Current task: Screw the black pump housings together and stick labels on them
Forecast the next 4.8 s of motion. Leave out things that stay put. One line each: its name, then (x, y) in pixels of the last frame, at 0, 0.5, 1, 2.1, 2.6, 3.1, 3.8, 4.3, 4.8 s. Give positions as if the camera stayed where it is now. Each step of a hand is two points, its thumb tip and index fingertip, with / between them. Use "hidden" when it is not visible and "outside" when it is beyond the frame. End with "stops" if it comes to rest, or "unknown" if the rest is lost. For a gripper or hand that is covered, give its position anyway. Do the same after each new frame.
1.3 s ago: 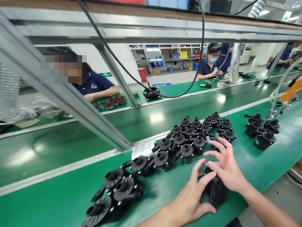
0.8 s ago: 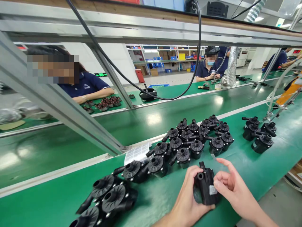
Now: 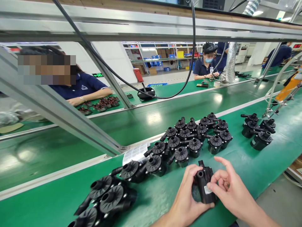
black pump housing: (205, 184) (218, 181) (249, 141) stops
black pump housing: (215, 144) (215, 144) (214, 145) (203, 188) (202, 188) (229, 172) hidden hidden hidden
sheet of silver labels: (135, 154) (135, 154) (135, 154) (135, 154) (135, 154) (135, 154) (128, 162) (132, 156) (127, 159)
left hand: (215, 207)/(203, 172) (211, 203)/(211, 179) (203, 197)/(202, 168) (217, 221)/(203, 172) (216, 220)/(203, 172) (208, 204)/(205, 175) (123, 160)/(124, 156) (126, 163)/(126, 144) (113, 150)/(120, 147)
right hand: (210, 182)/(214, 159) (218, 184)/(226, 155) (215, 142)/(226, 126) (204, 183)/(210, 189) (206, 185)/(209, 186) (223, 173)/(231, 155) (145, 149)/(144, 150) (134, 149)/(134, 143) (126, 143)/(131, 143)

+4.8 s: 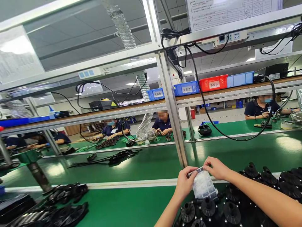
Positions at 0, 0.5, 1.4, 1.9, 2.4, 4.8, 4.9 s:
black pump housing: (262, 212) (262, 212) (262, 212) (262, 212) outside outside outside
left hand: (197, 171)/(199, 171) (197, 169)/(198, 169) (201, 171)/(200, 167) (200, 172)/(194, 158) outside unknown
right hand: (202, 168)/(205, 169) (202, 167)/(202, 169) (203, 169)/(199, 148) (229, 178)/(224, 153) (276, 218)/(275, 182) outside outside

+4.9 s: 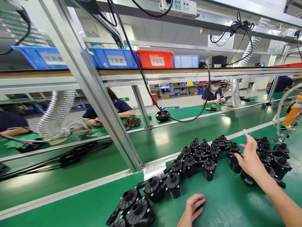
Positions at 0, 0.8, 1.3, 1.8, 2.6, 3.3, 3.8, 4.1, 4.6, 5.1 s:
black pump housing: (235, 163) (195, 210) (195, 211) (196, 212) (245, 179) (245, 179) (245, 179) (245, 179) (245, 179) hidden
black pump housing: (209, 169) (209, 169) (209, 169) (209, 169) (209, 171) (194, 205) (193, 205) (193, 206) (204, 211) hidden
left hand: (196, 207)/(202, 198) outside/(191, 185) outside/(191, 186) outside/(191, 187) (200, 224)/(194, 191) outside/(188, 185) outside/(190, 186) outside/(189, 186) (201, 221)/(201, 195) (146, 167)/(150, 164)
right hand: (236, 150)/(244, 134) (199, 194)/(201, 177) (197, 208)/(199, 182) (202, 219)/(198, 176) (209, 162)/(211, 146) (196, 193)/(201, 203) (192, 199)/(198, 210) (193, 204)/(197, 214) (208, 215)/(199, 192) (185, 169)/(182, 161)

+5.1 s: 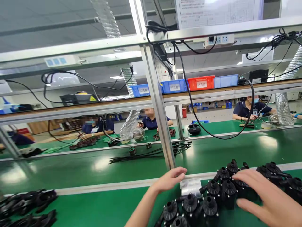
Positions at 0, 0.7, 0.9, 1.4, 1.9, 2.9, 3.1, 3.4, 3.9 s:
black pump housing: (297, 185) (297, 185) (297, 185) (297, 185) (297, 185) (297, 185) (297, 185) (272, 182) outside
sheet of silver labels: (191, 187) (190, 182) (189, 183) (189, 182) (190, 181) (193, 178) stops
left hand: (187, 175)/(188, 172) (188, 178)/(189, 172) (187, 171)/(189, 172) (187, 169)/(188, 169) (186, 167)/(186, 170) unknown
right hand: (228, 190)/(223, 179) (195, 174)/(194, 171) (195, 171)/(194, 173) (194, 168)/(193, 171) (195, 168)/(191, 157) (282, 167)/(278, 144) (288, 169)/(287, 144) (282, 182)/(293, 154) (258, 207)/(261, 182)

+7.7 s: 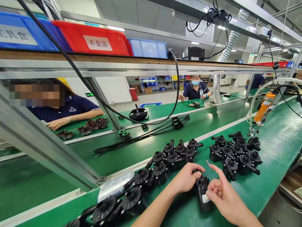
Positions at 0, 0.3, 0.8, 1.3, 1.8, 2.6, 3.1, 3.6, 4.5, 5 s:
black pump housing: (204, 194) (204, 193) (205, 195) (218, 169) (220, 176) (220, 176) (220, 176) hidden hidden hidden
black pump housing: (193, 146) (193, 146) (193, 146) (192, 147) (200, 188) (195, 196) (195, 197) (211, 172) hidden hidden
sheet of silver labels: (116, 186) (116, 186) (116, 186) (116, 186) (116, 186) (116, 186) (116, 186) (116, 186) (107, 194) (104, 194)
left hand: (200, 174)/(205, 173) (200, 175)/(205, 174) (204, 180)/(211, 178) (196, 144)/(194, 141) (197, 174)/(202, 170) (192, 179)/(198, 176) (194, 181)/(200, 178) unknown
right hand: (207, 189)/(210, 166) (208, 189)/(211, 167) (208, 199)/(217, 169) (216, 183)/(222, 166) (216, 192)/(218, 203) (196, 196)/(201, 206) (199, 199)/(204, 177) (206, 177)/(206, 161) (122, 182)/(120, 176) (117, 177)/(116, 180)

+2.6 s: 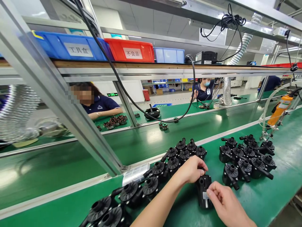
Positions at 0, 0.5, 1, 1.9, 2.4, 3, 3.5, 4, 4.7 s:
black pump housing: (205, 191) (205, 192) (221, 171) hidden hidden hidden hidden hidden hidden
sheet of silver labels: (136, 175) (136, 175) (136, 175) (130, 178) stops
right hand: (207, 190)/(211, 201) (209, 194)/(214, 174) (216, 174)/(216, 158) (142, 170)/(140, 165) (138, 165)/(138, 168) (136, 164)/(133, 161) (135, 163)/(135, 162) (136, 163)/(131, 155) (133, 164)/(137, 140)

